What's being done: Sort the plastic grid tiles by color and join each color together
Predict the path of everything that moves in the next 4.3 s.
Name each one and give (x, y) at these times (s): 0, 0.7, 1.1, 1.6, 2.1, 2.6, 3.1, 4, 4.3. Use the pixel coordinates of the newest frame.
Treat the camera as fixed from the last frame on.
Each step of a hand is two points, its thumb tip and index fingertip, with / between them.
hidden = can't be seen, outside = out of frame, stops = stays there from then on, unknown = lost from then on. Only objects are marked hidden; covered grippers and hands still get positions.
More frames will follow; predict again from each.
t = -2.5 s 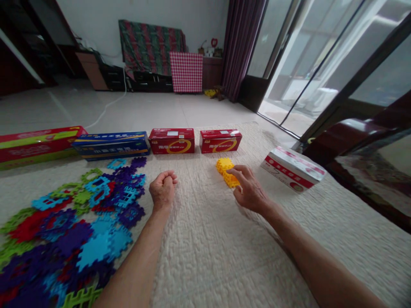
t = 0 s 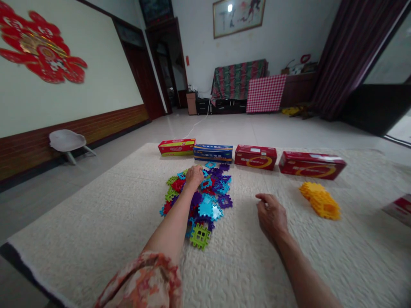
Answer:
green openwork grid tile: (198, 168) (198, 168) (196, 168) (206, 159) (245, 189) (270, 198) stops
green plastic grid tile: hidden hidden hidden (171, 181) (171, 181) (171, 181) (171, 181) (172, 171) (196, 176)
green plastic grid tile: hidden hidden hidden hidden (196, 181) (196, 181) (194, 179) (192, 171) (199, 177)
left hand: (200, 171)/(202, 169) (191, 174)/(192, 170) (191, 173)/(192, 172) (195, 165)/(194, 163) (223, 183)/(226, 179) (189, 184)/(189, 178) (188, 182)/(189, 178) (173, 172)/(172, 168) (195, 176)/(198, 177)
right hand: (260, 201)/(254, 197) (206, 170)/(203, 166) (196, 170)/(200, 164) (207, 158)/(206, 162) (245, 187)/(244, 190) (236, 186)/(232, 180) (198, 186)/(196, 184) (192, 178)/(192, 177) (197, 184)/(197, 181)

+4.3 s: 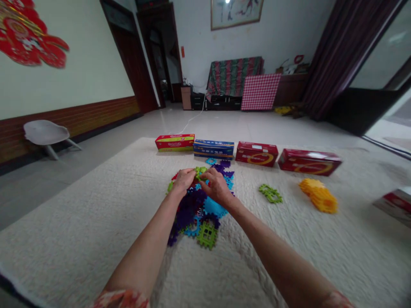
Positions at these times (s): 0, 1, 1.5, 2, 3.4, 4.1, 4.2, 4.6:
green plastic grid tile: (171, 187) (171, 187) (171, 187) (171, 185) (263, 186) hidden hidden hidden
left hand: (197, 172)/(201, 173) (208, 180)/(210, 175) (171, 192)/(171, 185) (175, 190)/(171, 179) (178, 182)/(179, 181) (199, 204)/(203, 188) (199, 203)/(202, 188) (200, 199)/(202, 186)
right hand: (201, 181)/(200, 178) (241, 200)/(233, 195) (189, 191)/(183, 189) (185, 188)/(183, 188) (269, 183)/(269, 177) (206, 249)/(200, 228) (205, 250)/(200, 227) (208, 244)/(200, 225)

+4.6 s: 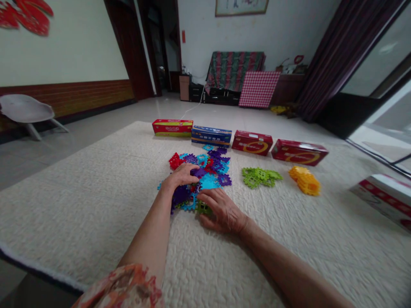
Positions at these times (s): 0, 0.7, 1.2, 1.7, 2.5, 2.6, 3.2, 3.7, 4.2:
green window grid tile: (204, 207) (250, 174) hidden hidden hidden hidden hidden hidden hidden
green openwork grid tile: hidden hidden (193, 184) (193, 184) (198, 177) (206, 179) (245, 167) hidden hidden
left hand: (196, 180)/(199, 168) (194, 176)/(197, 168) (192, 177)/(195, 174) (188, 184)/(190, 180) (191, 172)/(192, 175) (198, 173)/(199, 176) (199, 166)/(200, 165) (189, 169)/(191, 167) (181, 203)/(187, 180)
right hand: (203, 216)/(197, 199) (247, 174)/(250, 166) (207, 204)/(200, 190) (212, 199)/(206, 189) (213, 192)/(210, 180) (215, 190)/(213, 178) (251, 171)/(248, 165) (256, 171)/(256, 164) (192, 205)/(190, 202)

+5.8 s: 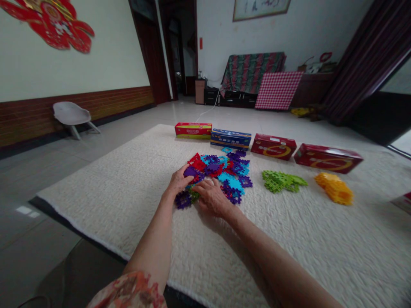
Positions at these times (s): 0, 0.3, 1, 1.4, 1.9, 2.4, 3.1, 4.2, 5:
green frame grid tile: (194, 194) (194, 196) (198, 191) (200, 189) (219, 183) (240, 187) (281, 184) hidden hidden
green openwork grid tile: hidden hidden hidden hidden (207, 186) (210, 184) (247, 178) hidden hidden
left hand: (192, 177)/(190, 165) (190, 175)/(190, 164) (183, 169)/(185, 165) (189, 173)/(194, 170) (200, 191)/(208, 181) (204, 190)/(209, 187) (241, 176)/(241, 177) (257, 177)/(254, 173) (254, 179)/(255, 177)
right hand: (201, 199)/(192, 192) (199, 203)/(189, 188) (196, 201)/(189, 195) (206, 193)/(197, 182) (225, 189)/(218, 177) (247, 196)/(241, 180) (278, 194)/(283, 179) (287, 192)/(286, 181) (287, 192)/(286, 181)

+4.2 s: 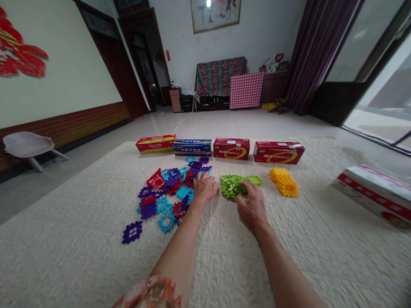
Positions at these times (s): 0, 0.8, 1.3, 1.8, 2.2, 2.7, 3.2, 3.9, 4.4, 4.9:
green plastic grid tile: hidden hidden hidden (190, 174) (191, 173) (220, 171) hidden hidden hidden hidden
left hand: (214, 184)/(214, 180) (213, 187)/(215, 184) (199, 187)/(203, 185) (188, 177)/(189, 168) (190, 176)/(190, 167) (220, 175)/(217, 168) (230, 172)/(231, 170) (236, 180)/(241, 179) (239, 179)/(244, 178) (235, 172)/(236, 171)
right hand: (240, 195)/(239, 184) (241, 194)/(239, 183) (241, 194)/(239, 183) (241, 194)/(239, 184) (242, 194)/(239, 184) (246, 190)/(245, 179) (240, 178)/(239, 174) (245, 187)/(242, 183) (263, 180)/(256, 178) (263, 195)/(250, 184)

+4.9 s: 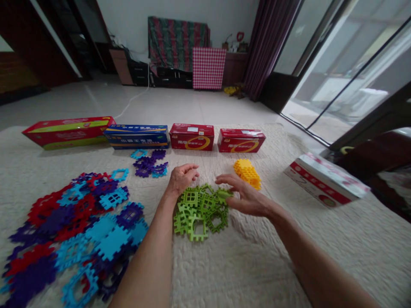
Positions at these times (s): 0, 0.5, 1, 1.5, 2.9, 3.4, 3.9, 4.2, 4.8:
solid green tile: (225, 194) (221, 182) (223, 178) (216, 171) (217, 170) (217, 170) hidden hidden hidden
green frame grid tile: hidden hidden hidden hidden (215, 188) (215, 188) (217, 170) stops
right hand: (229, 198)/(215, 186) (226, 185)/(217, 182) (225, 187)/(220, 176) (220, 176)/(214, 166) (223, 193)/(212, 187) (221, 193)/(211, 183) (221, 177)/(214, 165) (219, 177)/(211, 163) (215, 184)/(204, 176)

